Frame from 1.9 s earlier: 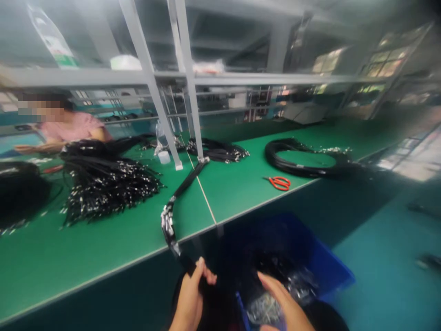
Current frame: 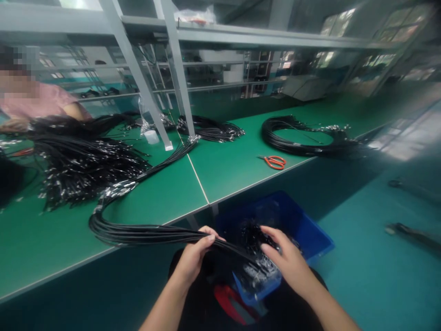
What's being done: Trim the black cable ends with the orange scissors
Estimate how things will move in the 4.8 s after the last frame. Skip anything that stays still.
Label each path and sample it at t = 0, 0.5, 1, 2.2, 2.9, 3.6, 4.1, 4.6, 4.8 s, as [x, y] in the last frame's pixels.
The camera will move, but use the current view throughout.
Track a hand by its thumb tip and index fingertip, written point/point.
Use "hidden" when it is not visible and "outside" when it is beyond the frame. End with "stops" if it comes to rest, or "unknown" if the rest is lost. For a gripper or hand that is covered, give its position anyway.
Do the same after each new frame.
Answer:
black cable bundle with white labels: [107, 198] [118, 195] [118, 197] [115, 197] [112, 198] [114, 198] stops
left hand: [218, 238]/[219, 240] [241, 252]/[239, 249] [238, 247]/[237, 246] [233, 226]/[235, 230] [228, 220]/[231, 222] [230, 216]/[232, 216] [230, 216]/[231, 215] [229, 215]/[230, 215] [226, 214]/[226, 214]
right hand: [263, 251]/[258, 239] [248, 254]/[248, 255] [248, 256]/[249, 256] [249, 255]/[252, 273] [251, 247]/[252, 264] [257, 245]/[259, 259] [264, 256]/[273, 272] [244, 245]/[251, 259] [252, 252]/[262, 267]

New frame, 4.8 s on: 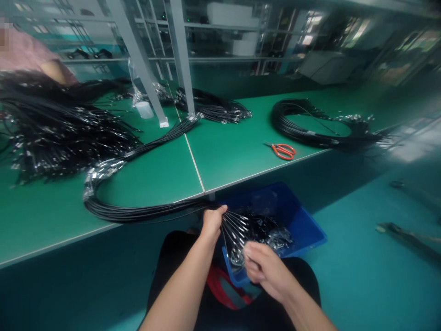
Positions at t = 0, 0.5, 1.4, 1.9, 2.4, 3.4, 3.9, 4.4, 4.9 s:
black cable bundle with white labels: [96, 176] [95, 176] [96, 177] [101, 173] [123, 170] [105, 171] [116, 167] [117, 169] [101, 170]
right hand: [245, 248]/[255, 263] [239, 236]/[243, 247] [238, 239]/[239, 245] [241, 228]/[238, 238] [243, 229]/[242, 239] [240, 231]/[237, 244] [246, 216]/[241, 220] [254, 221]/[252, 232] [249, 215]/[244, 219]

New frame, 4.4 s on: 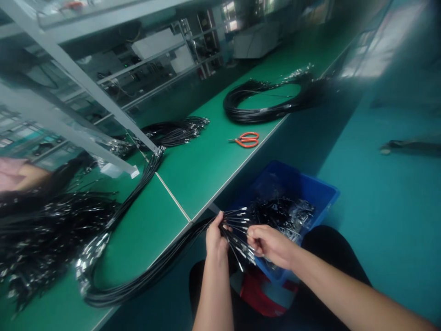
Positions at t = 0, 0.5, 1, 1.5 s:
black cable bundle with white labels: [88, 259] [77, 266] [71, 270] [73, 270]
left hand: [215, 212]/[218, 210] [212, 215]/[215, 213] [212, 217]/[215, 215] [203, 220]/[205, 218]
right hand: [247, 228]/[250, 240] [244, 221]/[242, 226] [239, 225]/[238, 230] [262, 222]/[265, 234]

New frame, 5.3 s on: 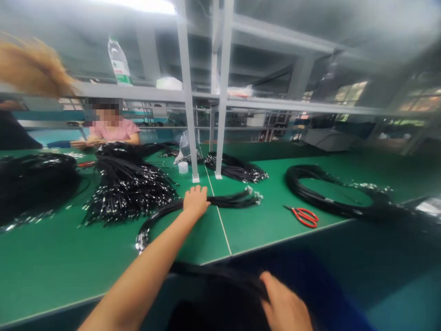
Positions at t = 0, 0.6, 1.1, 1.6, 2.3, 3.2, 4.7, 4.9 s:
black cable bundle with white labels: [143, 239] [160, 237] [162, 244] [165, 243] [164, 241] [163, 242] [174, 247] [172, 246]
left hand: [215, 207]/[212, 203] [261, 292]/[258, 274] [263, 311]/[259, 307] [268, 316]/[264, 314] [263, 293]/[263, 298] [254, 278]/[257, 287] outside/[273, 330] [280, 324]/[275, 330]

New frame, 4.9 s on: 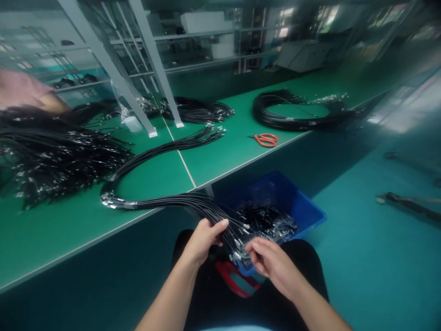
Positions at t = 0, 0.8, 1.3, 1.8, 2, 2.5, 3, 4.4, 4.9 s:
black cable bundle with white labels: [110, 200] [108, 199] [108, 200] [108, 201] [109, 198] [113, 196] [115, 194] [94, 202] [128, 216]
left hand: [229, 222]/[228, 226] [230, 220]/[228, 221] [231, 216]/[228, 216] [231, 212]/[228, 212] [232, 211]/[228, 214] [229, 206]/[226, 208] [226, 203]/[224, 205] [144, 197]/[144, 200] [111, 195]/[107, 195]
right hand: [251, 243]/[247, 252] [244, 245]/[243, 257] [236, 245]/[239, 262] [248, 248]/[252, 265] [244, 239]/[243, 253] [246, 245]/[248, 258] [259, 242]/[259, 255] unknown

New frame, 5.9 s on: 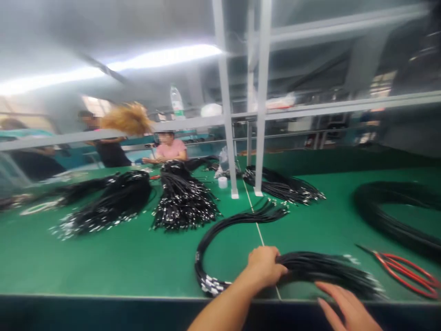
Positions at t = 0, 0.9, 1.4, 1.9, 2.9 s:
black cable bundle with white labels: [212, 285] [211, 276] [215, 276] [215, 275] [217, 273]
left hand: [282, 265]/[274, 259] [272, 245]/[266, 245] [278, 245]/[271, 243] [270, 237]/[264, 236] [284, 265]/[287, 258]
right hand: [320, 298]/[315, 284] [296, 278]/[294, 254] [290, 266]/[290, 245] [292, 268]/[296, 247] [308, 285]/[313, 254]

